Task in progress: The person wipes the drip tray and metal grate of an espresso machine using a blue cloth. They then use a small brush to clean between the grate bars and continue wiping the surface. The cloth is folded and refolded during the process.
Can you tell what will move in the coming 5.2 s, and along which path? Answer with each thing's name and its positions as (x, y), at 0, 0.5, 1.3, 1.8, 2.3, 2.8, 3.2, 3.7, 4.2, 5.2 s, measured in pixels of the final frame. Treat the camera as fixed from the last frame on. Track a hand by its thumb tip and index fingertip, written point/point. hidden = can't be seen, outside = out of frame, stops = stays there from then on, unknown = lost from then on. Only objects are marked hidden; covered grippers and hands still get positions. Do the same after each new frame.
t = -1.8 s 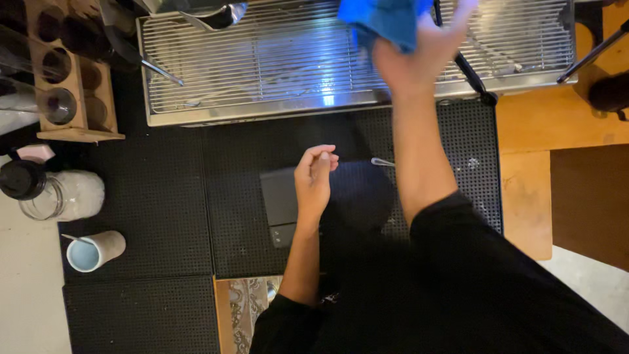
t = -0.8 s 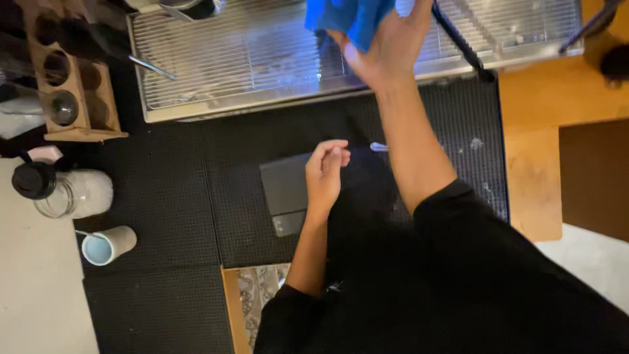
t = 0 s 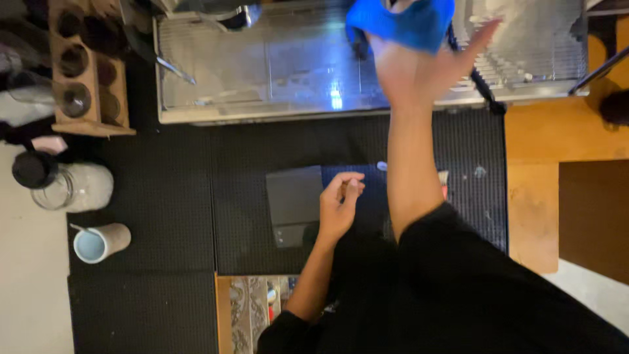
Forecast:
blue cloth: (403, 24) (407, 31) (389, 42) (374, 45) (358, 25) (396, 45) (404, 44) (399, 43) (409, 53) (424, 178)
left hand: (354, 179)/(359, 176) (353, 181)/(359, 178) (366, 186)/(369, 179) (376, 193)/(378, 186) (381, 199)/(382, 192) (381, 199)/(385, 192) (378, 198)/(382, 191) (379, 196)/(382, 188) (377, 190)/(381, 182) (392, 171)/(403, 173)
right hand: (498, 22)/outside (503, 26)/outside (455, 40)/(415, 51) (453, 27)/(395, 14) (421, 7)/outside (482, 19)/(426, 21) (482, 23)/(430, 5) (499, 17)/outside (483, 30)/(420, 24) (451, 176)/(444, 158)

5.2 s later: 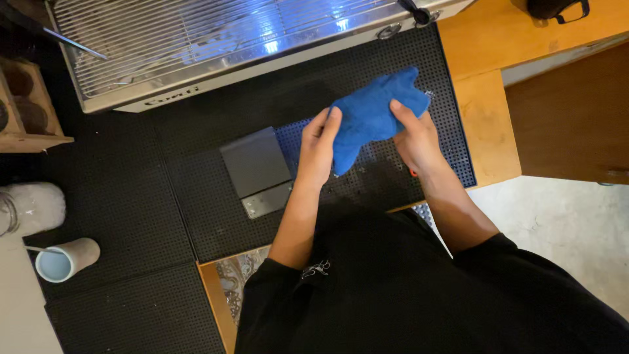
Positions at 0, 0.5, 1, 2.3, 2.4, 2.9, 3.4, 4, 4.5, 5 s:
blue cloth: (371, 113) (298, 122) (308, 134) (348, 171) (341, 163) (329, 152) (328, 158) (338, 132) (329, 128) (337, 137)
small metal spoon: (341, 116) (341, 116) (344, 116) (342, 158) (345, 148) (344, 119) hidden hidden hidden hidden
left hand: (337, 112)/(351, 113) (290, 125)/(283, 108) (293, 137)/(294, 127) (332, 174)/(333, 138) (337, 166)/(334, 152) (314, 135)/(314, 131) (319, 132)/(329, 146) (334, 142)/(333, 129) (336, 140)/(331, 122) (328, 141)/(327, 127)
right hand: (397, 104)/(389, 90) (353, 125)/(352, 106) (354, 122)/(355, 120) (356, 166)/(348, 155) (359, 159)/(351, 151) (348, 133)/(347, 129) (347, 151)/(343, 144) (355, 130)/(353, 120) (349, 136)/(346, 134) (342, 141)/(353, 119)

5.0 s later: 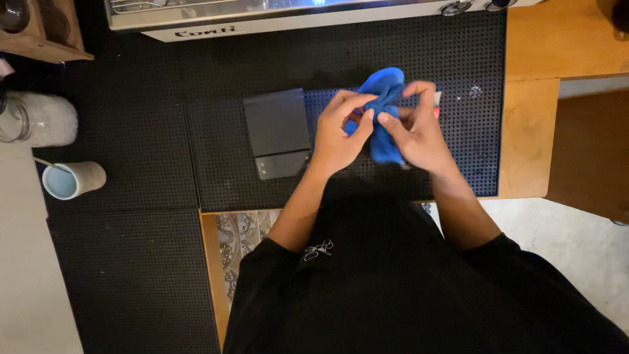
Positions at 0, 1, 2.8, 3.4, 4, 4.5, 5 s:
blue cloth: (381, 110) outside hidden outside outside outside outside
left hand: (371, 112)/(375, 97) (335, 96)/(321, 64) (359, 117)/(360, 99) (371, 122)/(374, 109) (369, 115)/(372, 104) (373, 105)/(373, 92) (379, 87)/(361, 68)
right hand: (385, 115)/(402, 93) outside unknown

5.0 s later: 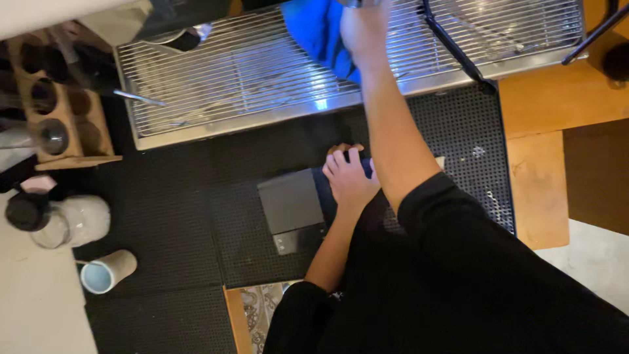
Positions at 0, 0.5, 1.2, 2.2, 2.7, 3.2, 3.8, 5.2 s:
blue cloth: (317, 34) (329, 56) (338, 52) (387, 33) (385, 18) outside (342, 31) (412, 203)
left hand: (373, 161)/(355, 148) (375, 158)/(358, 146) (371, 158)/(356, 147) (372, 158)/(356, 147) (374, 162)/(357, 152) (374, 160)/(355, 151) (372, 159)/(355, 150) (380, 209)/(370, 185)
right hand: (360, 0)/outside (354, 4)/(336, 7) (351, 10)/(339, 6) (397, 2)/outside (389, 7)/outside outside (358, 3)/outside (396, 183)/(408, 186)

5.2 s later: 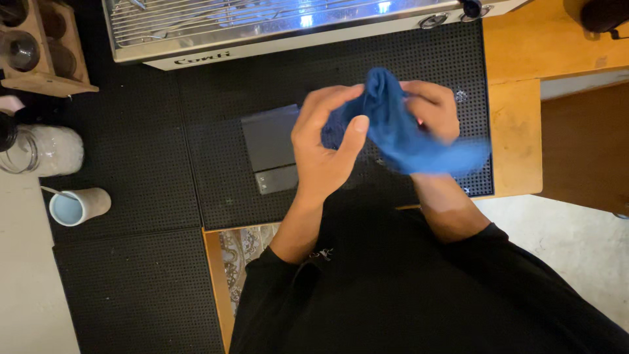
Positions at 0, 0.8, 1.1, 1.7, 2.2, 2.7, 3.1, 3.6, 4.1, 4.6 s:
blue cloth: (398, 128) (371, 94) (371, 95) (366, 119) (346, 145) (363, 107) (360, 117) (364, 130) outside outside
left hand: (364, 119)/(355, 93) (369, 109)/(351, 89) (344, 96)/(338, 97) (376, 119)/(371, 110) (362, 117)/(362, 118) (338, 97)/(345, 97) (362, 119)/(356, 101) (366, 127)/(365, 110) (341, 101)/(324, 74) (339, 106)/(330, 85)
right hand: (383, 108)/(395, 107) (391, 105)/(394, 104) (397, 103)/(398, 85) (374, 133)/(362, 78) (382, 126)/(381, 124) (395, 94)/(390, 91) (379, 126)/(376, 116) (378, 131)/(381, 103) outside outside

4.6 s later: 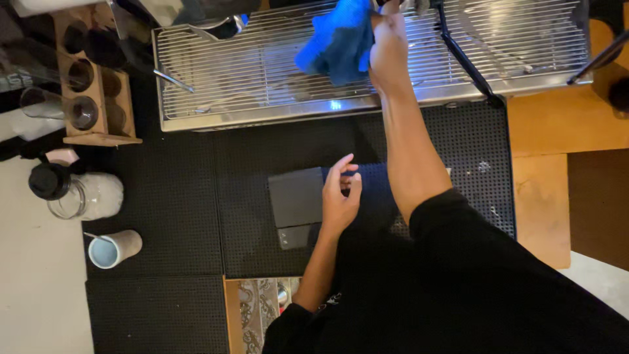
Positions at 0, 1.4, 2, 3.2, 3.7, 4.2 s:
blue cloth: (339, 42) (407, 61) (380, 52) (400, 53) (395, 47) (385, 74)
left hand: (357, 175)/(349, 156) (365, 180)/(361, 167) (366, 185)/(364, 173) stops
right hand: (375, 17)/(372, 2) (428, 14)/(419, 19) (389, 20)/(394, 13) (394, 8)/outside (381, 2)/outside (382, 45)/(386, 24)

